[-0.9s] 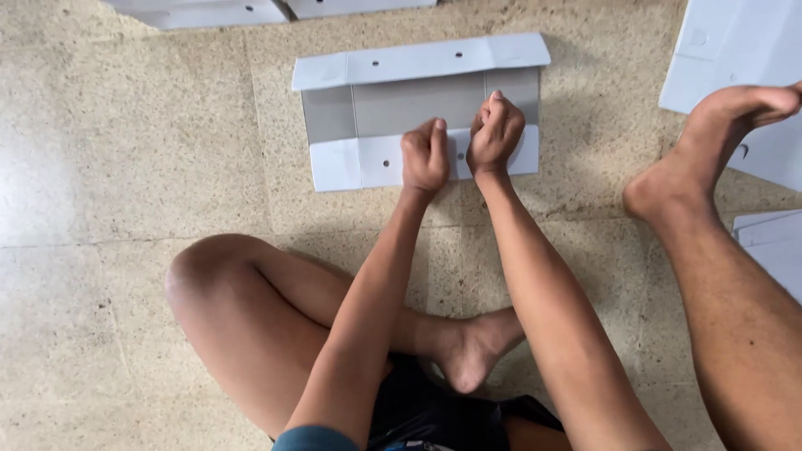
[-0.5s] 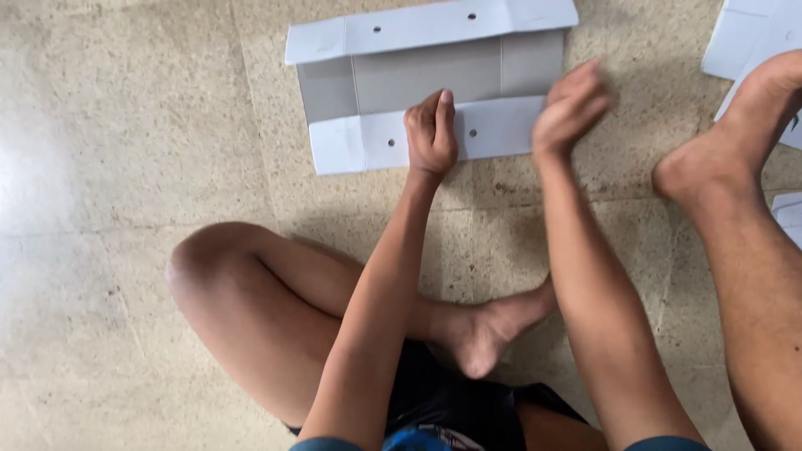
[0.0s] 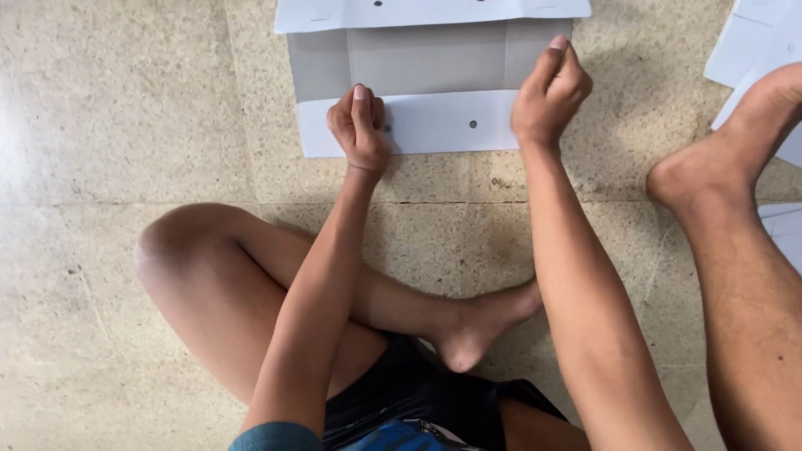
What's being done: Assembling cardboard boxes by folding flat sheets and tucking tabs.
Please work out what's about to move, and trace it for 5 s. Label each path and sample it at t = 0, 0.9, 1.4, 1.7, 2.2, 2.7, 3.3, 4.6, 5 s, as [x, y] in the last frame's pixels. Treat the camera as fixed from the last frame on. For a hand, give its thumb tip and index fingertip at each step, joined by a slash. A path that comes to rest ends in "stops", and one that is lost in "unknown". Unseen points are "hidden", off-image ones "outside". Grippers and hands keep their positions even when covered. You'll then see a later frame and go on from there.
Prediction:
white and gray cardboard box blank: [431, 65] [419, 89] [414, 104] [423, 111] [402, 126] [374, 109] [407, 117] [433, 94] [434, 96]
left hand: [358, 90]/[370, 125] [311, 93]/[339, 123] [328, 98]/[337, 100] [341, 187]/[312, 121] [400, 233]/[414, 189] [424, 221]/[412, 226] [410, 240]/[399, 239] [374, 214]/[402, 213] [387, 221]/[411, 220]
right hand: [562, 44]/[537, 80] [420, 91]/[413, 126] [400, 113]/[394, 113] [528, 176]/[566, 131] [469, 254]/[471, 218] [474, 134]/[487, 101] [552, 122]/[555, 134] [599, 134]/[600, 117] [590, 128]/[594, 106]

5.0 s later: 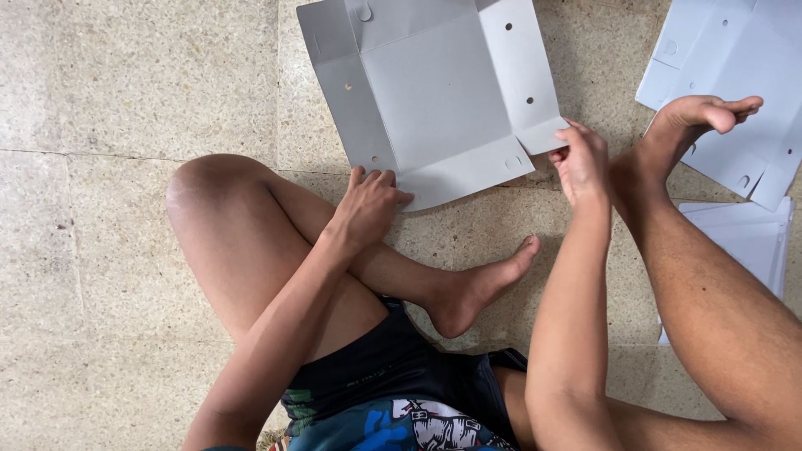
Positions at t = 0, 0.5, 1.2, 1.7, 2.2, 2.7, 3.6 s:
white and gray cardboard box blank: [434, 95] [429, 93] [424, 91] [433, 96] [448, 140] [452, 113] [445, 132]
left hand: [383, 204]/[404, 206] [390, 190]/[397, 183] [438, 169]/[430, 159] [406, 172]/[361, 144] [412, 189]/[384, 152] [396, 57]/[394, 7] [386, 7]/[405, 55]
right hand: [558, 131]/[559, 117] [519, 124]/[537, 105] [521, 128]/[522, 90] [506, 137]/[525, 120] [509, 156]/[506, 187] [529, 57]/[543, 23] [522, 42]/[550, 11]

